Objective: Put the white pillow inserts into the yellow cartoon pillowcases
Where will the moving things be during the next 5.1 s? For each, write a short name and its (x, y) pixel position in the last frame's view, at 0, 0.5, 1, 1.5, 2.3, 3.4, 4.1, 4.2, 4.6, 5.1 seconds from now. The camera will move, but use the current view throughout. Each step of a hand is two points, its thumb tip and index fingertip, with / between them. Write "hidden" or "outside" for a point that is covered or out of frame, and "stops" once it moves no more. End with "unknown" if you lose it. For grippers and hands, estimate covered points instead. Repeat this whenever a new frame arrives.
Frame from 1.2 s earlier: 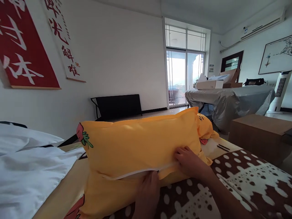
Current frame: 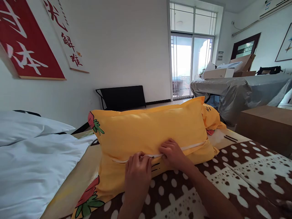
left hand: (150, 159)/(149, 161) (141, 160)/(143, 163) (142, 163)/(144, 167) (139, 162)/(139, 165) (135, 163)/(135, 166) (124, 163)/(123, 167) (118, 164)/(118, 169) (119, 165)/(119, 168) (116, 164)/(115, 169) (112, 165)/(110, 173)
right hand: (165, 154)/(163, 157) (166, 156)/(165, 158) (150, 163)/(147, 163) (144, 162)/(145, 164) (136, 164)/(141, 162) (138, 162)/(140, 164) (139, 163)/(139, 165) stops

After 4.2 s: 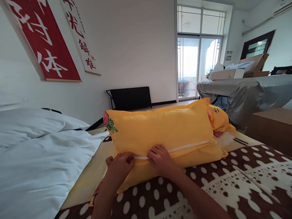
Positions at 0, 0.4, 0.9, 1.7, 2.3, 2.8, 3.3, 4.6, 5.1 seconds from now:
pillow in yellow cartoon pillowcase: (162, 139) (162, 139) (162, 140) (162, 140) (162, 140) (163, 140) (162, 140) (161, 154) (175, 182)
left hand: (132, 158)/(131, 162) (129, 157)/(128, 163) (125, 158)/(123, 165) (128, 159)/(124, 167) (127, 159)/(124, 167) (125, 161)/(123, 164) (136, 159)/(136, 163) (113, 123)/(110, 142) (138, 165)/(134, 179)
right hand: (149, 158)/(149, 160) (149, 157)/(150, 160) (149, 159)/(150, 161) (149, 159)/(151, 162) (149, 160)/(151, 163) (150, 160)/(152, 163) (150, 162)/(152, 163) (214, 110)/(213, 117) (207, 142)/(212, 150)

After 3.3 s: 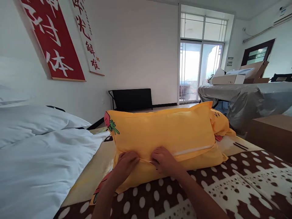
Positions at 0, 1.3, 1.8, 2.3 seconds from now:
pillow in yellow cartoon pillowcase: (164, 142) (164, 153) (176, 183) (175, 183)
left hand: (139, 158)/(138, 163) (121, 122)/(117, 140) (140, 165)/(135, 178) (129, 159)/(127, 168)
right hand: (151, 162)/(153, 163) (215, 114)/(214, 120) (208, 145)/(213, 153) (214, 139)/(218, 149)

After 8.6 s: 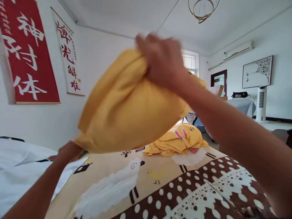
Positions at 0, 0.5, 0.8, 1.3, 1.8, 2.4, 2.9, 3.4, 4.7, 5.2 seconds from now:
pillow in yellow cartoon pillowcase: (132, 106) (124, 148) (121, 147) (109, 153) (114, 150) (143, 144) (142, 143) (136, 143) (85, 164) (105, 165)
right hand: (162, 26)/(159, 34) (111, 109)/(103, 98) (168, 121)/(161, 116) (155, 114)/(152, 111) (155, 118)/(151, 116) (167, 99)/(163, 99) (166, 103)/(163, 101) (164, 102)/(166, 100) (178, 164)/(169, 157) (188, 113)/(185, 112)

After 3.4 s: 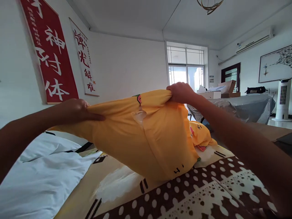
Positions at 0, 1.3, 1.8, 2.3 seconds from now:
pillow in yellow cartoon pillowcase: (144, 137) (101, 154) (117, 155) (131, 176)
right hand: (170, 99)/(172, 97) (183, 160)/(175, 153) (194, 110)/(191, 109) (200, 129)/(196, 128)

